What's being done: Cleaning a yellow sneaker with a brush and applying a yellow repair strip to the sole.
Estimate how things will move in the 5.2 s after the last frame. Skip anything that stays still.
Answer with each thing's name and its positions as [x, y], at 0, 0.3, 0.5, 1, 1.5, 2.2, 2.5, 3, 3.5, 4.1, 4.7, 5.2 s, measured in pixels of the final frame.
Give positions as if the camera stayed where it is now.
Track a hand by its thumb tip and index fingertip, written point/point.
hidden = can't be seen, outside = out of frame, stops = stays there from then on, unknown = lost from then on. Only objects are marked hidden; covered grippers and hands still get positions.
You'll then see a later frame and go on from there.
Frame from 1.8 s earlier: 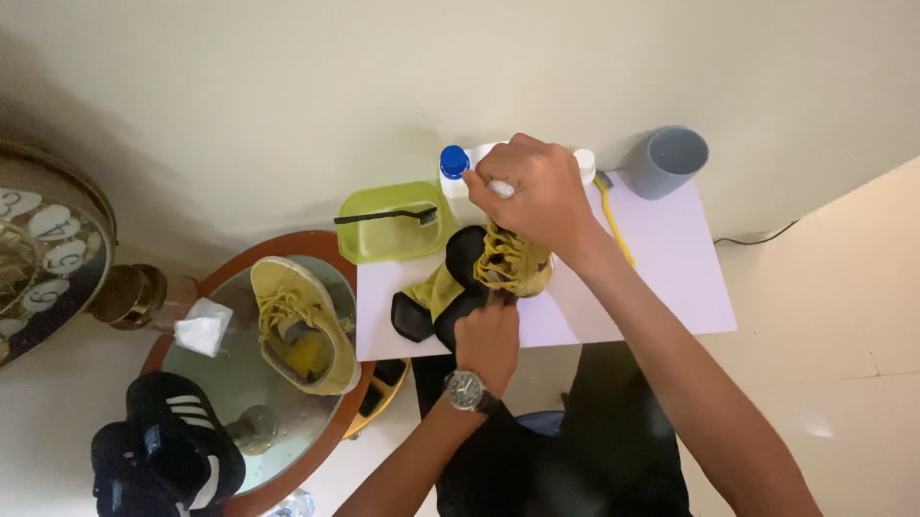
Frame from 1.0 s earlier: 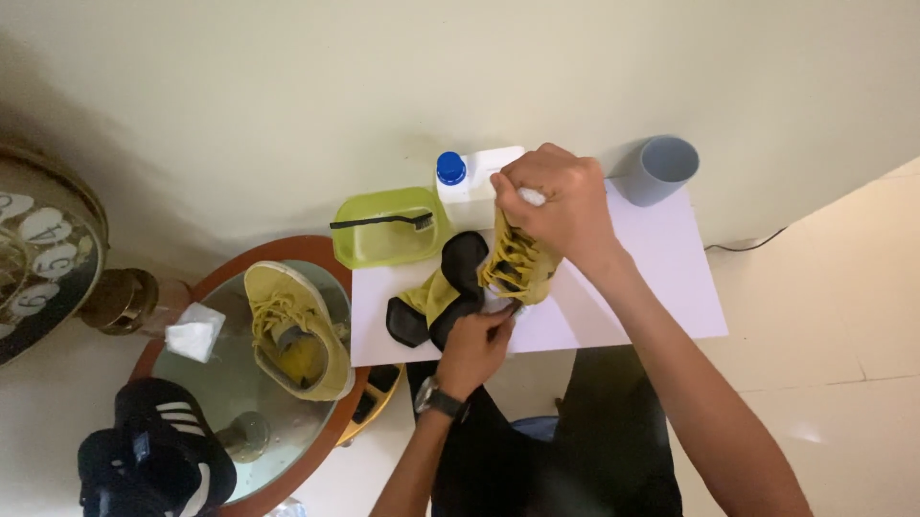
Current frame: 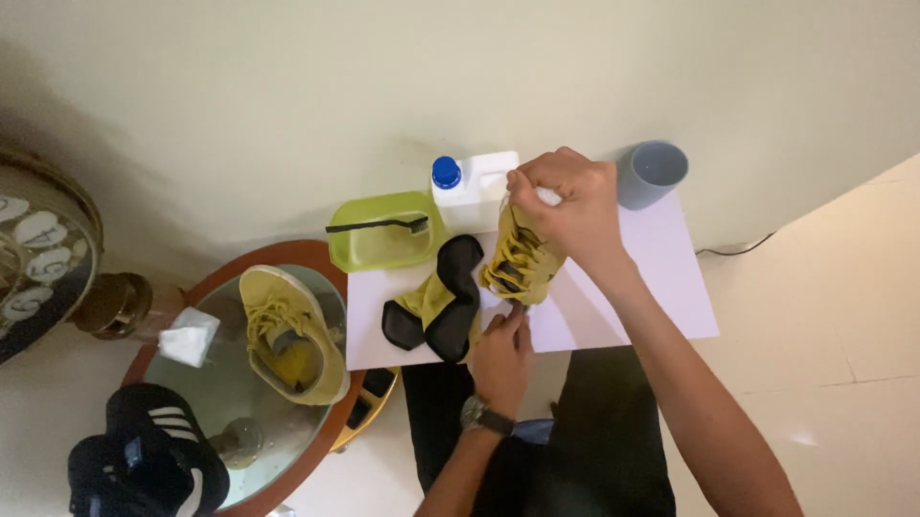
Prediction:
yellow lace-up sneaker: [523, 261] [527, 260] [523, 261] [531, 259] [530, 252] [512, 265] [513, 266] [509, 270] [513, 269] [531, 252] [538, 264] [597, 261]
green scrub brush with white bristles: hidden [519, 315] [517, 313] [510, 306] [503, 299] hidden hidden hidden hidden [521, 318] [526, 324] [481, 343]
left hand: [523, 318]/[522, 302] [522, 342]/[519, 310] [524, 314]/[526, 313] [521, 317]/[526, 307] [504, 317]/[504, 309] [508, 308]/[500, 327] [499, 307]/[489, 320] [510, 317]/[507, 323] [520, 307]/[525, 302] [520, 327]/[525, 306] [532, 337]/[531, 319] [473, 357]/[475, 331]
right hand: [511, 168]/[525, 206] [521, 168]/[523, 194] [514, 172]/[515, 198] [524, 161]/[532, 194] [529, 157]/[537, 194] [489, 184]/[500, 209] [493, 183]/[508, 213] [486, 186]/[499, 216] [486, 184]/[497, 212] [535, 162]/[531, 188] [548, 186]/[543, 216] [692, 208]/[664, 223]

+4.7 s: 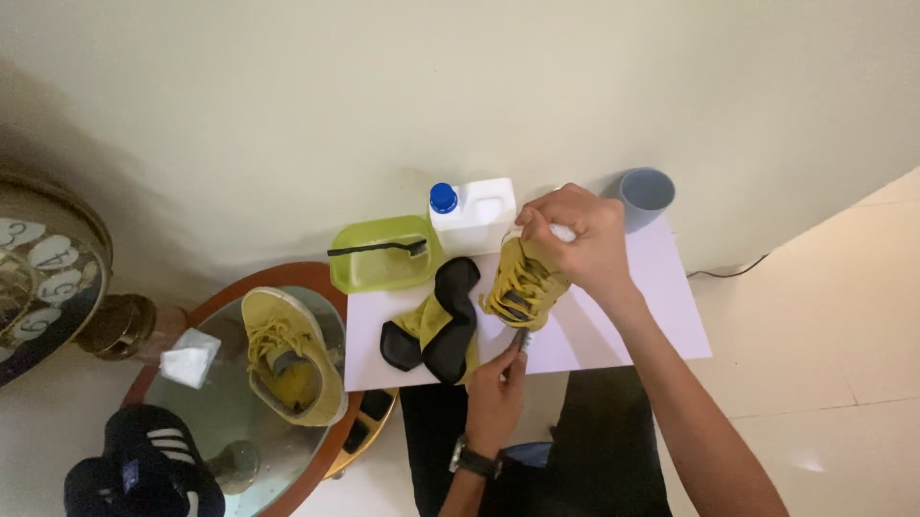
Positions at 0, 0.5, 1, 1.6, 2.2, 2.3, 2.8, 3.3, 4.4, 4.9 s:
yellow lace-up sneaker: [526, 284] [584, 281] [526, 326] [522, 331] [532, 314] [529, 314] [529, 331] stops
green scrub brush with white bristles: [519, 343] [475, 362] [459, 357] [474, 350] [478, 348] [479, 348] [518, 303] [511, 301] [525, 280] [509, 276]
left hand: [524, 356]/[524, 338] [467, 375]/[469, 351] [465, 374]/[460, 399] [477, 366]/[494, 348] [481, 366]/[488, 386] [482, 366]/[496, 376] [518, 329]/[506, 307] [509, 307]/[509, 305] [517, 295]/[514, 292] [523, 286]/[525, 304]
right hand: [534, 211]/[530, 238] [671, 229]/[645, 243] [547, 226]/[536, 253] [548, 281]/[542, 270] [523, 334]/[524, 326] [528, 333]/[521, 320] [532, 323]/[528, 314] [541, 327]/[536, 308] [541, 319]/[537, 325] [535, 320]/[531, 291]

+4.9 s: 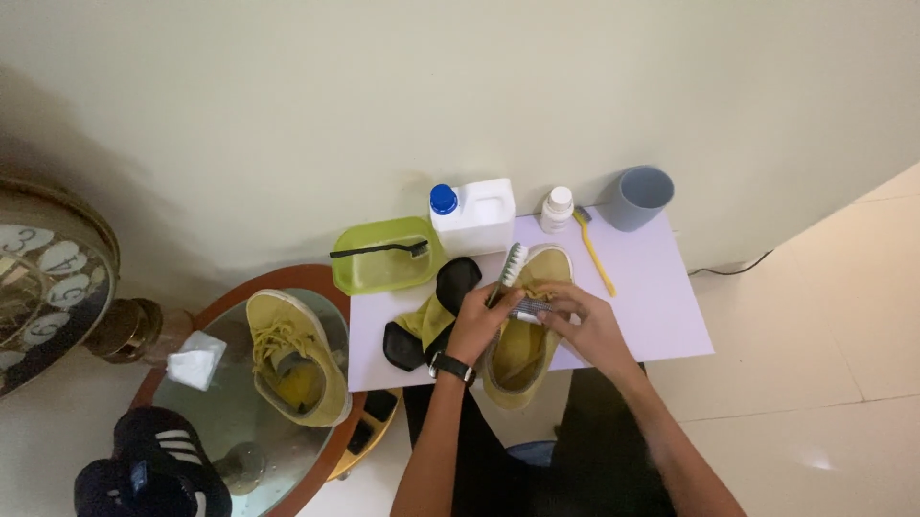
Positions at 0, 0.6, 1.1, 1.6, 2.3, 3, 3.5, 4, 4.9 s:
green scrub brush with white bristles: [507, 276] [403, 273] [391, 263] [402, 262] [376, 266] [493, 314] [527, 310] [511, 310] [522, 310]
left hand: [521, 285]/[524, 303] [385, 284]/[392, 286] [370, 268]/[380, 272] [372, 269]/[371, 281] [367, 286]/[363, 269] [482, 317]/[483, 306] [515, 299]/[500, 303] [497, 306]/[485, 290] [516, 302]/[500, 292]
right hand: [534, 319]/[530, 290] [545, 313]/[515, 308] [538, 309]/[513, 312] [541, 314]/[514, 311] [545, 335]/[513, 313] [542, 329]/[522, 306] [549, 330]/[524, 300] [547, 330]/[533, 277] [548, 329]/[528, 273]

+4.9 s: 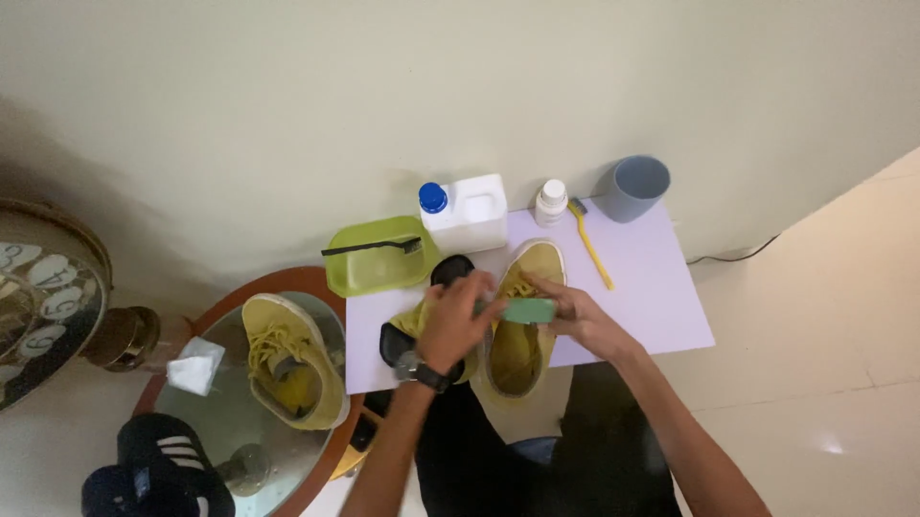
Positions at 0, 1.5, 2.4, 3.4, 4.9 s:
green scrub brush with white bristles: [516, 309] [496, 311] [526, 315] [480, 314] [486, 313]
left hand: [509, 301]/[493, 291] [485, 306]/[470, 292] [521, 305]/[504, 288] [471, 312]/[453, 302] [469, 311]/[453, 303]
right hand: [543, 327]/[522, 270] [517, 335]/[529, 312] [538, 324]/[538, 314] [535, 324]/[535, 313] [522, 316]/[514, 325]

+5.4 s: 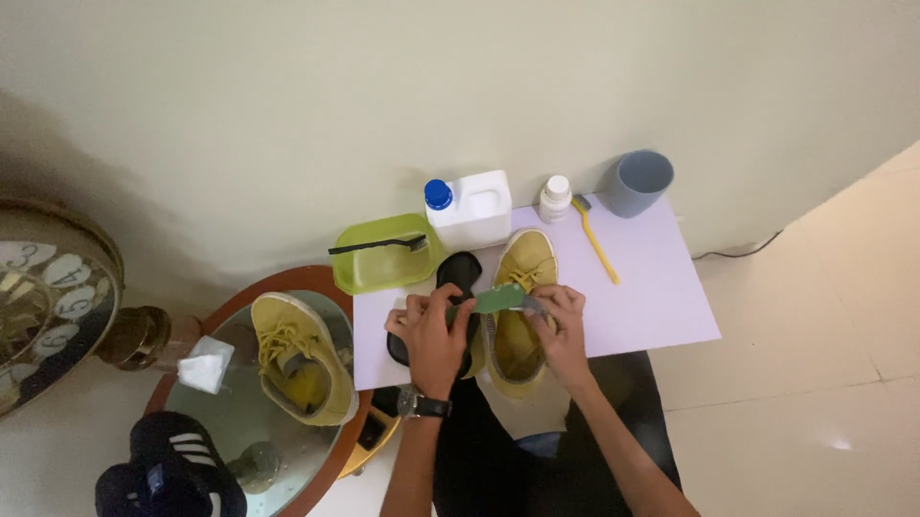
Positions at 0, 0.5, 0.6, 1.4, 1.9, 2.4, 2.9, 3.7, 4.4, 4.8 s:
green scrub brush with white bristles: [489, 300] [487, 302] [520, 320] [481, 296] [520, 317] [499, 302] [495, 305] [467, 307] [504, 306] [513, 311]
left hand: [472, 300]/[458, 298] [471, 301]/[458, 296] [507, 313]/[497, 303] [461, 296]/[447, 288] [498, 311]/[475, 290] [477, 303]/[458, 287] [475, 308]/[451, 296] [445, 306]/[417, 298] [485, 294]/[471, 277] [492, 297]/[479, 281]

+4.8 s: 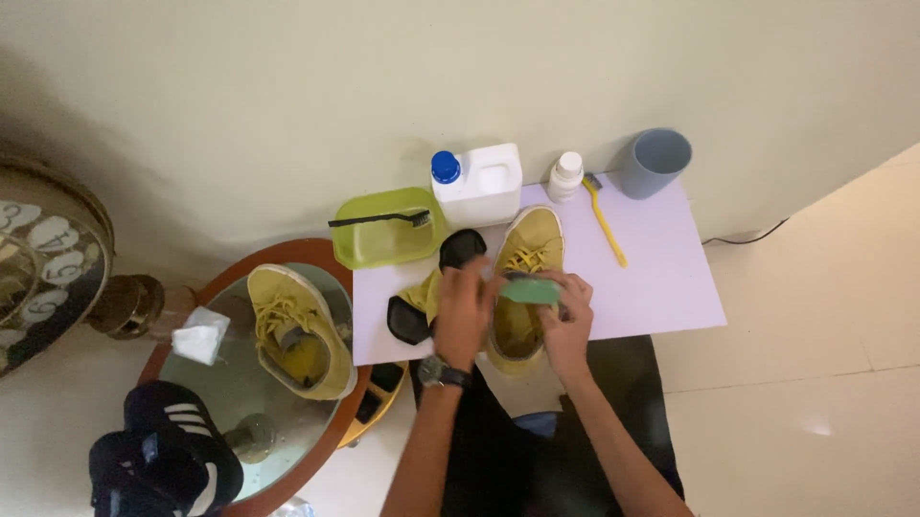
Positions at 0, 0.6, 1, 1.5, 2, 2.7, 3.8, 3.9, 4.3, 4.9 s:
yellow lace-up sneaker: [525, 289] [523, 288] [525, 293] [532, 281] [534, 284] [548, 284] [559, 262] stops
green scrub brush with white bristles: [519, 290] [419, 261] [385, 263] [387, 244] [396, 233] [387, 230] [580, 277] [556, 292] [578, 277] [570, 279]
left hand: [497, 275]/[485, 258] [407, 264]/[391, 260] [376, 279]/[369, 274] [375, 250]/[374, 241] [357, 235]/[365, 257] [373, 255]/[388, 256] [560, 289]/[570, 273] [537, 304]/[542, 289] [560, 292]/[562, 275] [553, 292]/[557, 276]
right hand: [533, 294]/[530, 287] [533, 292]/[530, 285] [556, 295]/[544, 309] [537, 336]/[538, 311] [555, 298]/[550, 285] [579, 283]/[575, 278] [638, 262]/[571, 250] [642, 268]/[576, 252] [633, 262]/[576, 254] [637, 275]/[580, 258]

